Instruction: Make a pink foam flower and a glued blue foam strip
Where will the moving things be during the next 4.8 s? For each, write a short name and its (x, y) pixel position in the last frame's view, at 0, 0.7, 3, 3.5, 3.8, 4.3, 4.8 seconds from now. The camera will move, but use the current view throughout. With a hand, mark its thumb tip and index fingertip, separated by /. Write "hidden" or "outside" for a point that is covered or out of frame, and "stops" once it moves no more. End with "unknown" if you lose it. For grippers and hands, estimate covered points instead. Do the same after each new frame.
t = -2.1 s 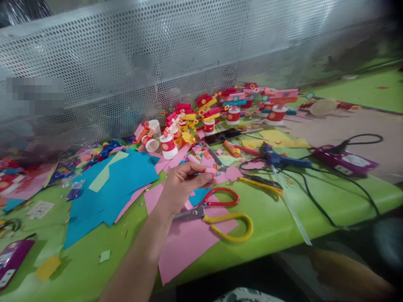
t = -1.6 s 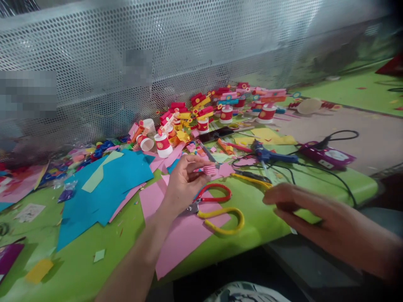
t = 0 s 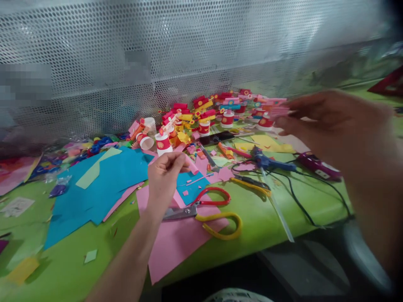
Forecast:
small pink foam piece: (278, 112) hidden (211, 147) stops
left hand: (187, 154)/(186, 155) (178, 153)/(172, 141) (149, 142)/(139, 177) (141, 143)/(137, 162) (148, 149)/(142, 139) (147, 148)/(144, 143) (152, 146)/(146, 137)
right hand: (270, 120)/(275, 110) (210, 148)/(208, 142) (240, 203)/(226, 212) (231, 209)/(224, 219) (220, 204)/(222, 219) (203, 198)/(209, 209) (201, 207)/(207, 215)

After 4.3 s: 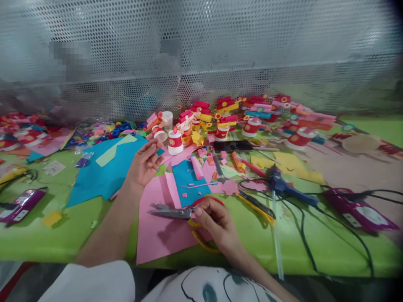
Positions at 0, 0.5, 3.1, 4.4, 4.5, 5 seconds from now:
left hand: (157, 145)/(155, 140) (159, 146)/(156, 136) (230, 242)/(226, 223) (147, 173)/(147, 158) (149, 173)/(149, 158) (149, 171)/(149, 153)
right hand: (196, 208)/(200, 218) (191, 215)/(196, 223) (231, 220)/(226, 215) (213, 229)/(210, 220) stops

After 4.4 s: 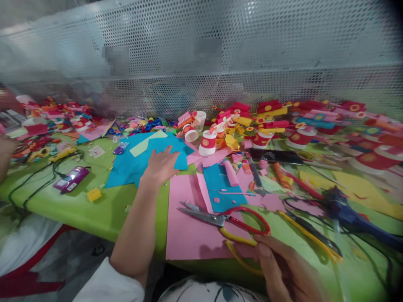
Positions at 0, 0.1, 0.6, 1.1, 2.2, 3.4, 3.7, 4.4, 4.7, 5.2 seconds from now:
left hand: (178, 170)/(179, 155) (179, 171)/(180, 156) (178, 169)/(179, 151) (175, 163)/(175, 158) (172, 166)/(170, 164) (184, 166)/(189, 170) (187, 165)/(192, 167) (184, 165)/(187, 168) (182, 163)/(185, 167) (180, 164)/(183, 168)

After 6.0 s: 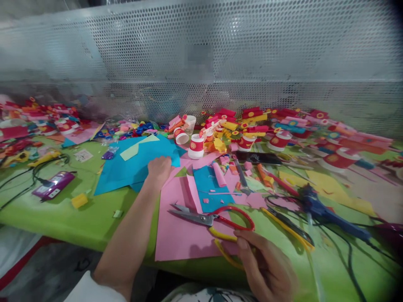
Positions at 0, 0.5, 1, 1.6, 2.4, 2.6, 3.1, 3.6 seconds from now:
blue foam sheet: (157, 153) (157, 155) (163, 161) (178, 226) (200, 246) (204, 251) hidden (223, 172)
left hand: (173, 166)/(169, 162) (170, 166)/(174, 162) (165, 167)/(174, 170) (147, 214)/(163, 220) (160, 218)/(171, 221) (161, 220)/(172, 219) (177, 231)/(179, 223) unknown
right hand: (240, 240)/(235, 235) (239, 240)/(235, 235) (239, 239)/(234, 234) (238, 230)/(233, 224) (234, 233)/(232, 233) (235, 253)/(232, 238) (258, 267)/(241, 257) (299, 219)/(301, 220)

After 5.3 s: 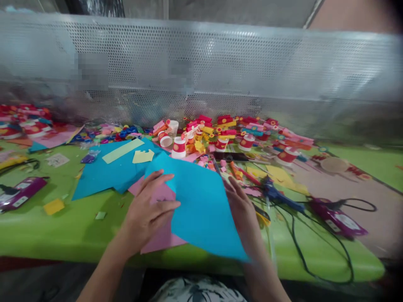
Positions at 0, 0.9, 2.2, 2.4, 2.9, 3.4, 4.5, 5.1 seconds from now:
blue foam sheet: (196, 204) (185, 185) (184, 188) (184, 188) (183, 185) (179, 188) (179, 187) (183, 189)
left hand: (168, 203)/(180, 205) (175, 215)/(175, 195) (182, 217)/(182, 208) (182, 216)/(182, 207) (177, 209)/(175, 190) (183, 216)/(183, 205) (178, 218)/(173, 213) (180, 223)/(176, 220)
right hand: (228, 188)/(229, 174) (212, 214)/(215, 224) (208, 221)/(208, 211) (208, 220)/(207, 214) (211, 220)/(211, 213) (208, 222)/(208, 214) (214, 207)/(209, 200) (213, 219)/(207, 217)

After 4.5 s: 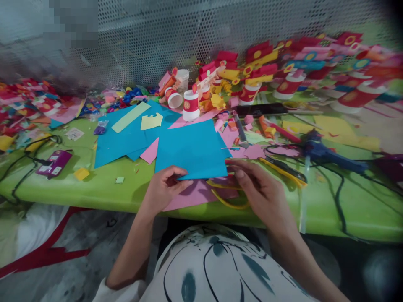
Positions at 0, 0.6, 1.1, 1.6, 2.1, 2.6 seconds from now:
blue foam sheet: (191, 151) (197, 153) (193, 154) (198, 151) (197, 156) (193, 162)
left hand: (193, 182)/(187, 177) (195, 186)/(191, 184) (193, 180)/(191, 178) (176, 180)/(178, 163) (178, 175)/(186, 170) (174, 182)/(182, 179)
right hand: (235, 171)/(228, 163) (233, 182)/(226, 181) (229, 177)/(232, 182) (228, 174)/(229, 175) (232, 177)/(233, 176) (227, 186)/(229, 185)

